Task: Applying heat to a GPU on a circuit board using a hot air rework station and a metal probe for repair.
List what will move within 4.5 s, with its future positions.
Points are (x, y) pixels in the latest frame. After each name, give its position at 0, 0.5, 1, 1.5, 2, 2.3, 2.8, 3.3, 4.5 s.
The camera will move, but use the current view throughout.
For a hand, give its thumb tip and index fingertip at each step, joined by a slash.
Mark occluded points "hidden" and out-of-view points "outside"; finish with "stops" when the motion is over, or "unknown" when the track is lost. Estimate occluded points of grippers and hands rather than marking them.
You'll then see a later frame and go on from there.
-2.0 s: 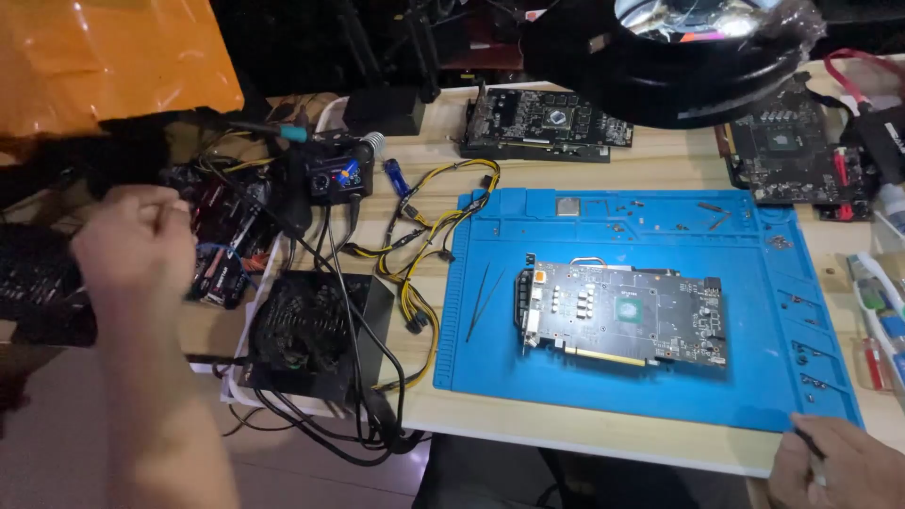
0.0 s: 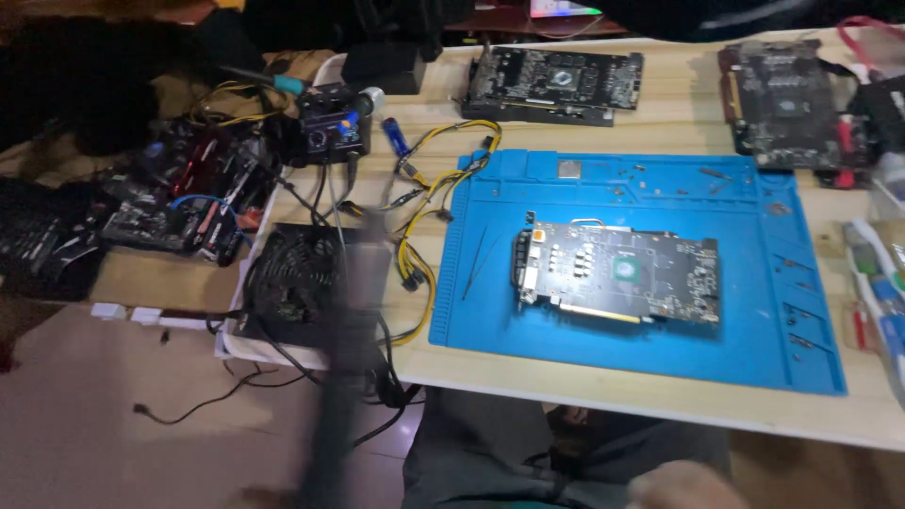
black hot air gun: hidden (817, 434) (831, 408) (851, 374) (867, 265) (826, 189) (840, 221) (865, 213) (817, 197)
black metal tweezers: (479, 263) (479, 263) (479, 263) (473, 237) (465, 209) (496, 183) (502, 194) (534, 205) (559, 217)
right hand: (648, 497)/(631, 492) (751, 482)/(819, 461) outside (800, 368)/(871, 339) (800, 274)/(821, 224) (761, 217)/(802, 146) (776, 244)/(838, 174) (798, 226)/(850, 175) (735, 222)/(784, 166)

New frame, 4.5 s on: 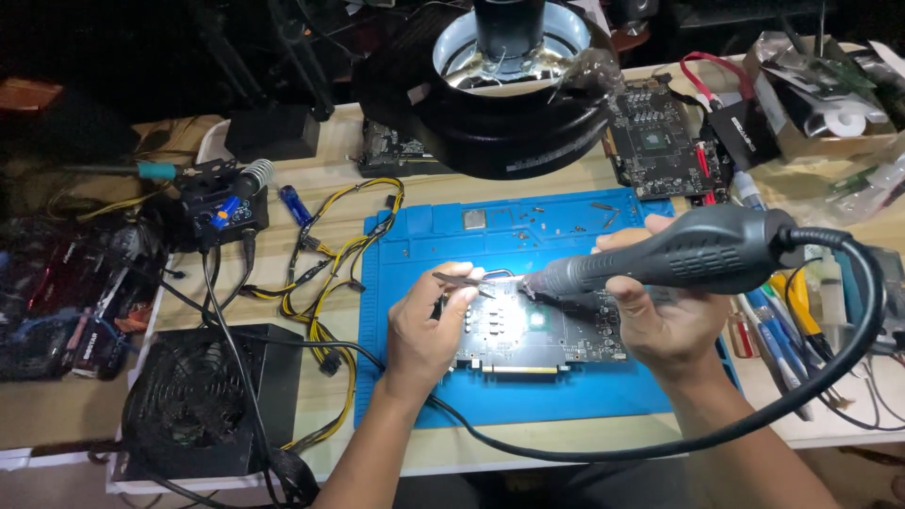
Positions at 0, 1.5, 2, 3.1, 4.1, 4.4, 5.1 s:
black hot air gun: (672, 257) (667, 253) (683, 260) (656, 261) (661, 221) (657, 216) (648, 261)
black metal tweezers: (461, 281) (471, 278) (392, 275) (398, 328) (361, 399) (361, 408) (366, 415)
left hand: (474, 290)/(469, 266) (474, 291)/(473, 268) (413, 281)/(424, 273) (434, 342)/(410, 337) (378, 402)/(375, 391) (382, 409)/(383, 403) (388, 416)/(387, 404)
right hand: (612, 281)/(644, 222) (617, 276)/(652, 215) (630, 283)/(665, 224) (606, 286)/(646, 226) (620, 246)/(639, 191) (610, 243)/(627, 187) (589, 286)/(634, 220)

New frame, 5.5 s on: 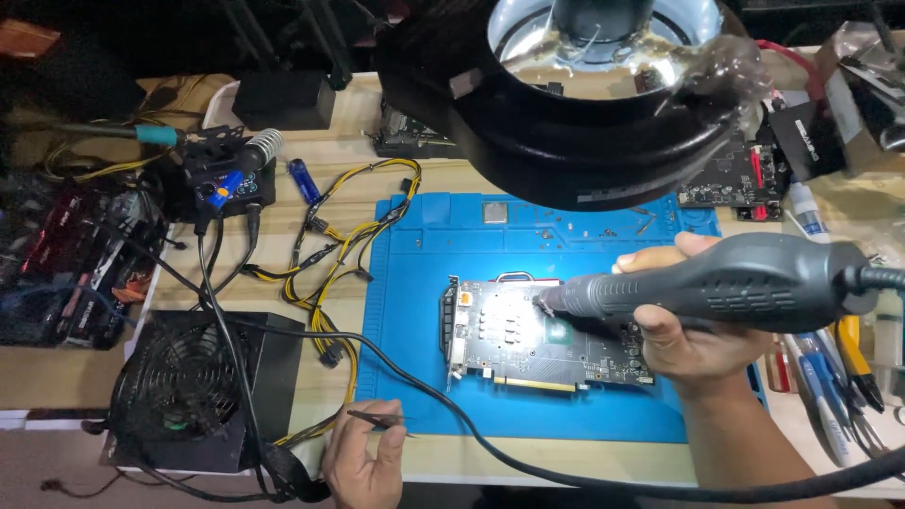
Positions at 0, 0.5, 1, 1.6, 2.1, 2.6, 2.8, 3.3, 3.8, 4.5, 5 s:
black metal tweezers: (376, 420) (380, 420) (380, 420) (349, 408) (483, 248) (462, 257) (452, 251) (446, 249) stops
left hand: (395, 425)/(396, 406) (398, 425)/(398, 408) (398, 426)/(399, 409) (385, 411)/(388, 390) (499, 264)/(502, 254) (475, 263)/(466, 260) (463, 253)/(459, 246) (456, 253)/(453, 244) stops

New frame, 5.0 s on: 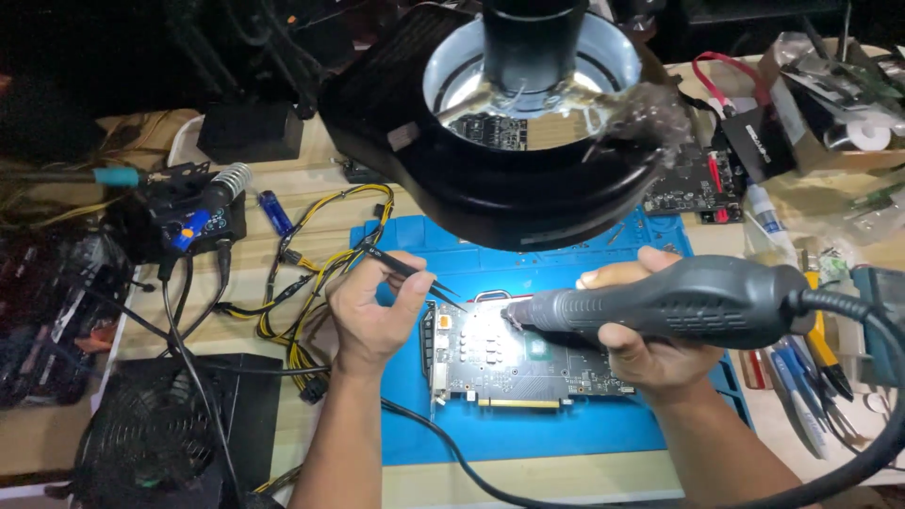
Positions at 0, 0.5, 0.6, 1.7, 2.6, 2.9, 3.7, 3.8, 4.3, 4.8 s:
black hot air gun: (665, 305) (668, 303) (663, 305) (668, 305) (667, 309) (669, 308) (658, 303) (650, 305) (636, 310) (662, 301)
black metal tweezers: (413, 276) (413, 276) (412, 276) (440, 281) (452, 289) (464, 297) (473, 301) (474, 301) (478, 305) (476, 298)
left hand: (423, 273)/(421, 268) (430, 272)/(424, 264) (431, 272)/(424, 265) (461, 289)/(456, 272) (465, 299)/(462, 281) (470, 305)/(470, 288) (490, 310)/(488, 294) (495, 313)/(492, 295) (496, 313)/(492, 297) (487, 307)/(480, 297)
right hand: (605, 333)/(658, 255) (611, 335)/(650, 248) (607, 338)/(646, 250) (611, 334)/(648, 249) (612, 337)/(652, 249) (612, 339)/(649, 252) (602, 332)/(636, 250) (596, 331)/(630, 253) (584, 338)/(610, 261) (605, 325)/(647, 243)

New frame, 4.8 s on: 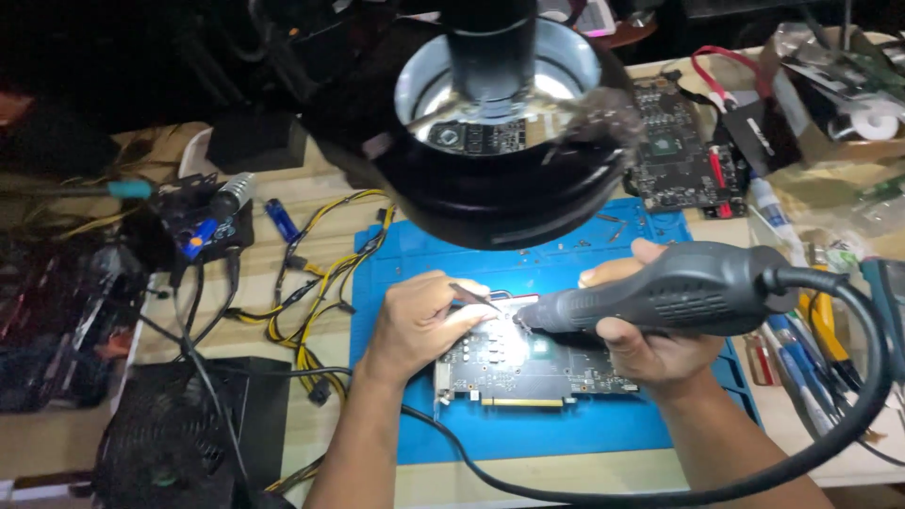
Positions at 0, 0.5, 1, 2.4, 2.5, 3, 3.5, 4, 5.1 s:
black hot air gun: (659, 297) (672, 295) (672, 293) (680, 291) (675, 297) (681, 297) (671, 287) (658, 281) (669, 283)
black metal tweezers: (477, 298) (476, 295) (478, 297) (477, 296) (478, 297) (462, 292) (379, 291) (392, 324) (396, 326)
left hand: (487, 307)/(481, 298) (485, 311)/(460, 317) (489, 312)/(470, 309) (491, 313)/(438, 323) (492, 314)/(464, 319) (484, 308)/(442, 323) (384, 279)/(360, 309) (349, 276)/(350, 278) (394, 296)/(382, 316)
right hand: (602, 322)/(643, 240) (612, 325)/(668, 243) (616, 324)/(666, 242) (622, 322)/(665, 240) (613, 325)/(662, 248) (621, 327)/(672, 241) (621, 320)/(667, 238) (608, 316)/(642, 232) (621, 321)/(664, 234)

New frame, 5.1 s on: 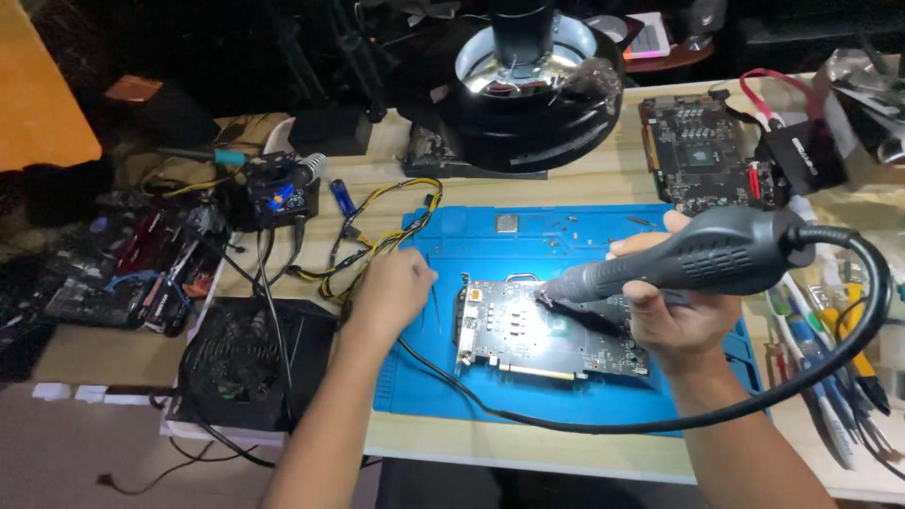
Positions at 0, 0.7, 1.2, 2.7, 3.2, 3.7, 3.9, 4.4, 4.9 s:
black metal tweezers: (431, 297) (429, 209) (490, 230) (503, 282) stops
left hand: (432, 270)/(420, 286) (428, 216)/(423, 212) (509, 242)/(507, 227) (504, 289)/(504, 288) (508, 290)/(506, 288) stops
right hand: (631, 293)/(678, 220) (621, 290)/(664, 217) (625, 299)/(668, 222) (632, 296)/(675, 222) (616, 301)/(662, 229) (630, 299)/(667, 226) (632, 294)/(673, 224) (625, 296)/(665, 227) (622, 294)/(661, 224)

